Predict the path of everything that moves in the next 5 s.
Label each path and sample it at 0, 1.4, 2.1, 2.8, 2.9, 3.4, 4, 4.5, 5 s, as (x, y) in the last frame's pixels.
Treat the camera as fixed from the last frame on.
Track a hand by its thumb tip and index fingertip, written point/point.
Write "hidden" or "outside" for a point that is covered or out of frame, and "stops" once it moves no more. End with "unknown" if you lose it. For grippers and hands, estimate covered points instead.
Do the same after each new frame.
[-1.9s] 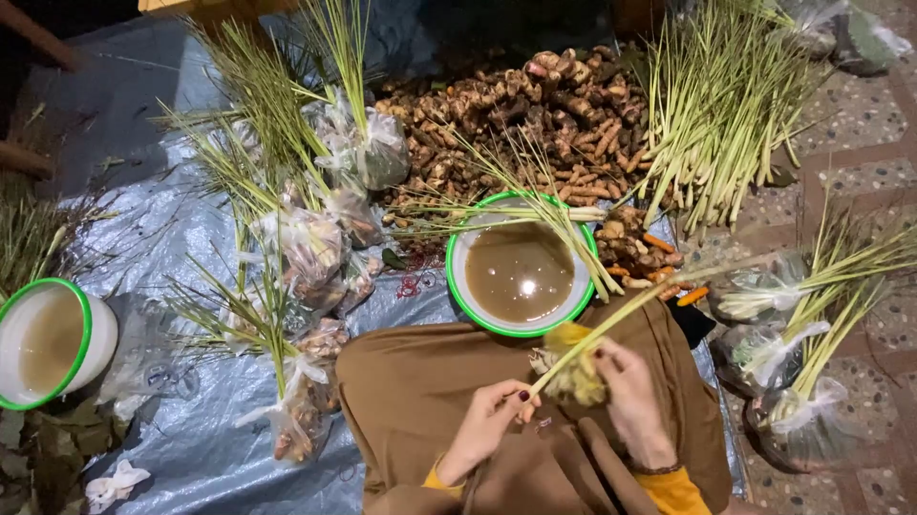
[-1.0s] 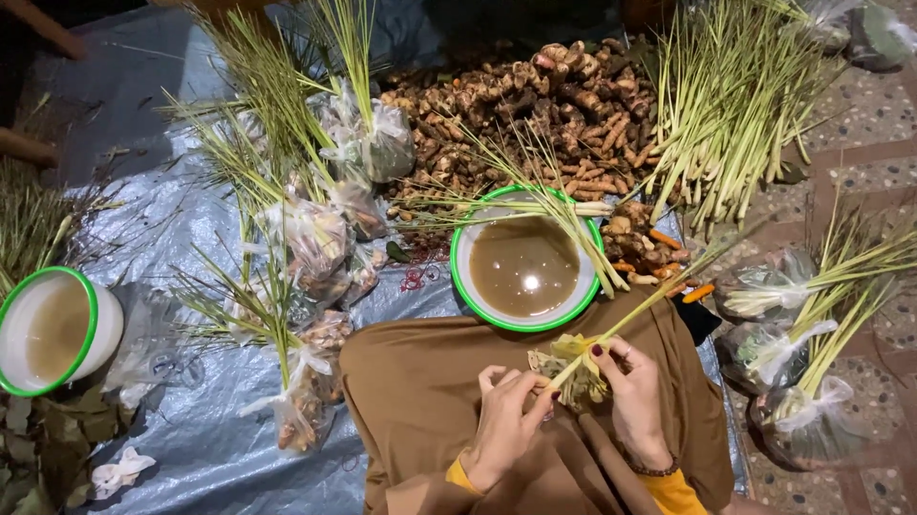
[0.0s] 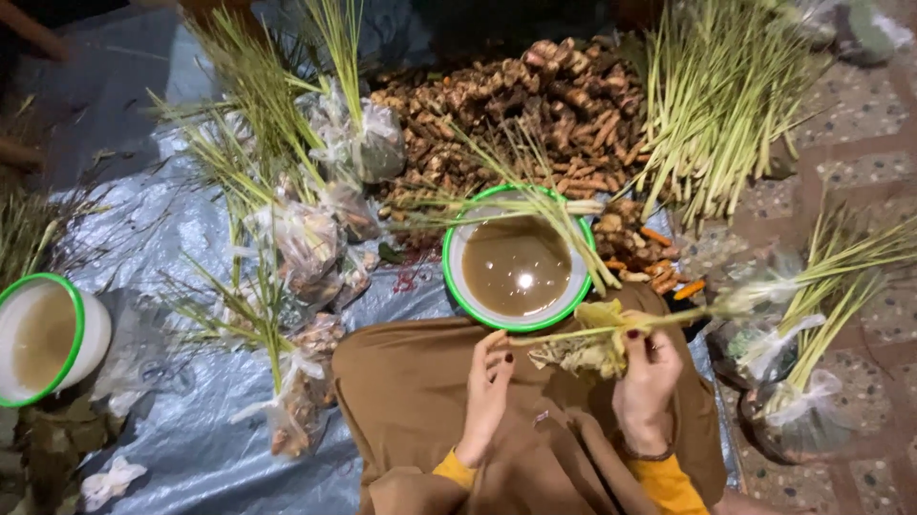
yellow cloth rag: (593, 340) (583, 354) (586, 351) (585, 353) (586, 357) (585, 356) (588, 361) (573, 363) (583, 372)
lemongrass stalk: (630, 326) hidden (568, 365) (563, 372) (572, 372) (573, 377) (557, 373) (514, 360) (557, 321)
left hand: (511, 365)/(506, 333) (399, 306)/(398, 289) (541, 390)/(549, 385) (539, 393)/(547, 388) (543, 396)/(552, 391) (547, 401)/(553, 398) (528, 390)/(532, 383) (502, 365)/(507, 359) (491, 365)/(503, 346)
right hand: (628, 331)/(626, 314) (606, 337)/(604, 317) (591, 359)/(608, 317) (589, 356)/(602, 318) (609, 354)/(609, 324) (602, 355)/(603, 325) (609, 344)/(601, 334) (586, 366)/(574, 354) (612, 340)/(607, 334)

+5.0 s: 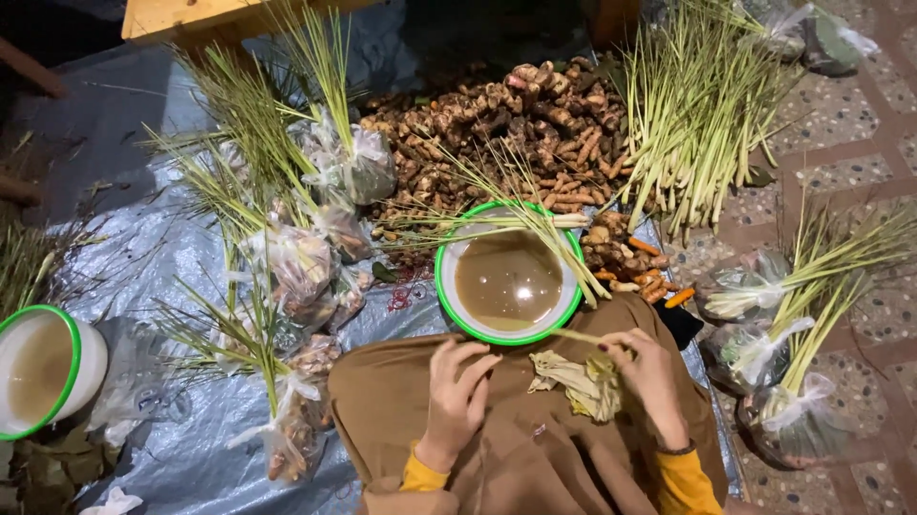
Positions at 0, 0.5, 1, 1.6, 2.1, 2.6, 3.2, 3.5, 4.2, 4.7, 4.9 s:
yellow cloth rag: (580, 383) (576, 361) (572, 364) (569, 370) (558, 376) (543, 387) (541, 389) (546, 388) (551, 389) (531, 420) (526, 427)
lemongrass stalk: (552, 332) (535, 224) (550, 236) (550, 236) (550, 236) (550, 236) (550, 236) (550, 236) (550, 236) hidden hidden
lemongrass stalk: hidden hidden hidden hidden hidden hidden hidden (685, 164) (671, 221) (463, 291) (420, 337)
left hand: (487, 377)/(498, 358) (509, 411)/(522, 391) (511, 410)/(522, 388) (520, 406)/(527, 389) (534, 413)/(536, 406) (570, 420)/(569, 412) (561, 418)/(562, 405) (551, 413)/(555, 399) (543, 401)/(535, 362) (539, 403)/(543, 370) (528, 397)/(531, 383)
right hand: (607, 350)/(602, 344) (596, 289)/(596, 288) (594, 289)/(597, 286) (585, 327)/(578, 320) (585, 327)/(571, 322) (659, 227)/(665, 213) (667, 231)/(672, 221) (674, 221)/(675, 222) (670, 291)/(656, 275) (563, 428)/(554, 408) (569, 401)/(552, 396)

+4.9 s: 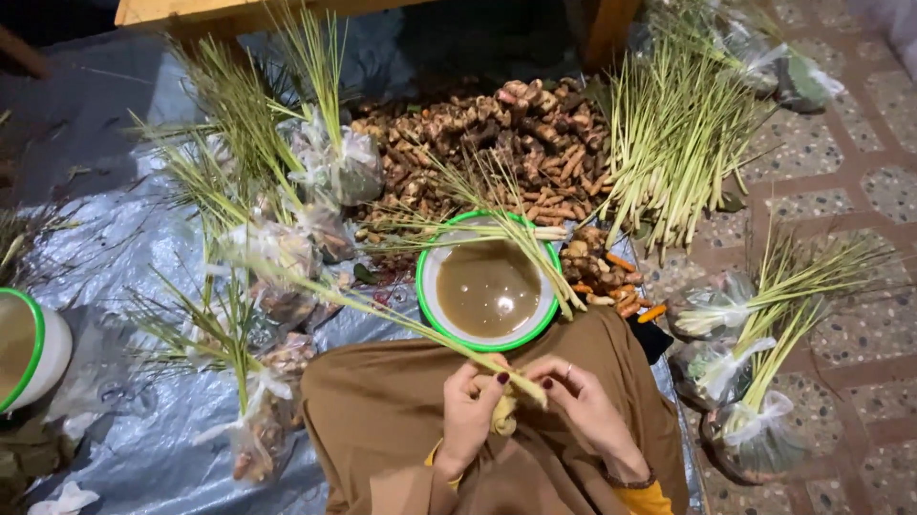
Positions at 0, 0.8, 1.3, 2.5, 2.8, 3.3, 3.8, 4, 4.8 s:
yellow cloth rag: (500, 409) (546, 379) (542, 374) (551, 373) (539, 382) (551, 366) (538, 381) (550, 369) (523, 382)
lemongrass stalk: (401, 320) (433, 301) (372, 375) (518, 364) (525, 371) stops
left hand: (502, 380)/(507, 367) (503, 376)/(505, 368) (479, 368)/(479, 351) (501, 384)/(519, 359) (513, 393)/(527, 368) (513, 397)/(527, 372) stops
right hand: (541, 385)/(526, 380) (582, 391)/(577, 395) (555, 373)/(559, 333) (568, 373)/(574, 355) (544, 371)/(549, 352) (539, 368)/(545, 352) (537, 374)/(540, 366) (531, 385)/(536, 371) (522, 389)/(525, 375)

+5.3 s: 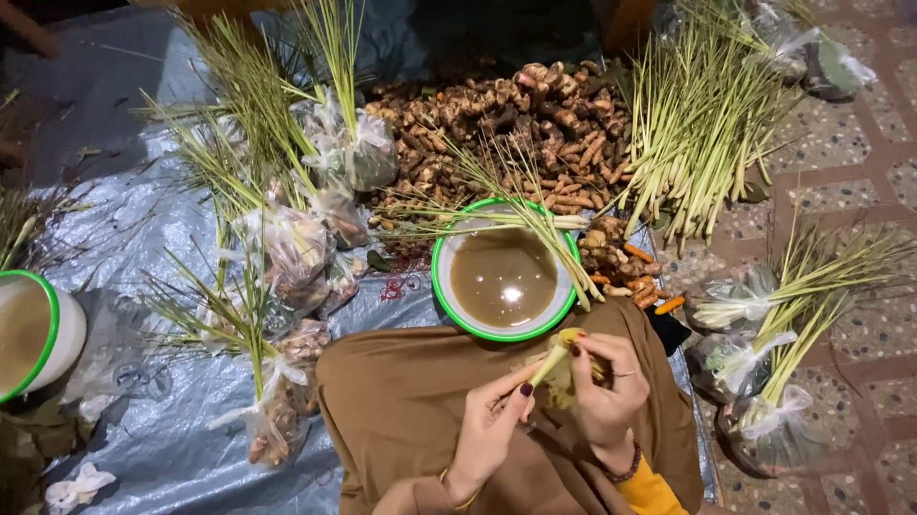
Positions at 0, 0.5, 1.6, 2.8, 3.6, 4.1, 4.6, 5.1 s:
yellow cloth rag: (567, 372) (542, 368) (555, 381) (536, 361) (560, 364) (563, 367) stops
lemongrass stalk: (542, 370) (517, 358) (506, 323) (557, 353) (523, 412) (514, 410) (522, 425) (523, 428)
left hand: (527, 394)/(542, 371) (528, 382)/(526, 361) (496, 363)/(506, 336) (541, 393)/(543, 377) (553, 402)/(565, 387) (547, 404)/(561, 388) (569, 419)/(578, 406) (572, 423)/(578, 413)
right hand: (574, 351)/(582, 340) (546, 384)/(547, 354) (584, 363)/(567, 347) (543, 385)/(530, 354) (593, 365)/(581, 357) (594, 362)/(591, 351) (629, 347)/(597, 363) (624, 347)/(595, 364)

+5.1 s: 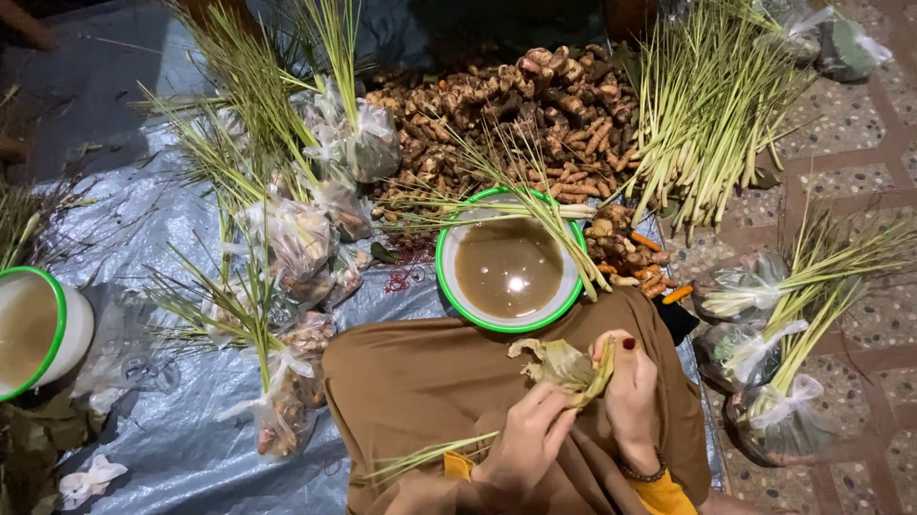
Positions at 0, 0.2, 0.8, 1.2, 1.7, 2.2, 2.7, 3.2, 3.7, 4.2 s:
yellow cloth rag: (565, 365) (565, 363) (567, 366) (564, 364) (548, 371) (555, 373) (523, 390) (533, 359) (511, 369) (510, 363)
lemongrass stalk: (523, 421) (519, 413) (519, 414) (467, 363) (449, 354) (453, 311) (420, 274) (499, 231) (516, 235) (535, 295)
left hand: (573, 416)/(578, 406) (561, 405)/(565, 394) (563, 408)/(571, 391) (533, 407)/(540, 394) (526, 383)/(522, 378) (509, 378)/(514, 353) (484, 352)/(496, 347) (501, 375)/(509, 359) (499, 390)/(508, 370) (507, 390)/(514, 359)
right hand: (625, 340)/(596, 357) (610, 343)/(592, 347) (625, 336)/(594, 352) (621, 341)/(597, 338) (590, 369)/(567, 358) (595, 365)/(573, 351) (546, 376)/(536, 361) (559, 356)/(550, 334) (527, 389)/(521, 381) (518, 372)/(511, 355)

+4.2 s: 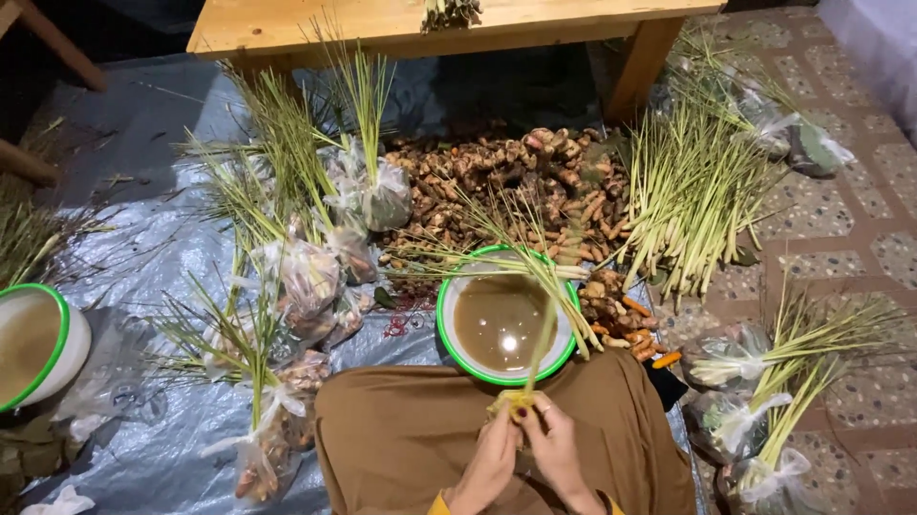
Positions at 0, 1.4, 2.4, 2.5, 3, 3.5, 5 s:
yellow cloth rag: (516, 406) (549, 367) (549, 368) (552, 366) (536, 355) (527, 366) (519, 366)
lemongrass stalk: (543, 340) (573, 324) (551, 357) (546, 363) (508, 346) (530, 345) (526, 342)
left hand: (512, 433)/(520, 403) (491, 404)/(497, 402) (459, 451)/(460, 448) (449, 448)/(455, 450) (455, 438)/(460, 441) (486, 441)/(501, 422) (509, 431)/(507, 426)
right hand: (523, 416)/(517, 399) (580, 319)/(573, 313) (582, 329)/(575, 323) (594, 325)/(586, 321) (559, 341)/(550, 322) (546, 345)/(537, 331) (527, 352)/(523, 351)

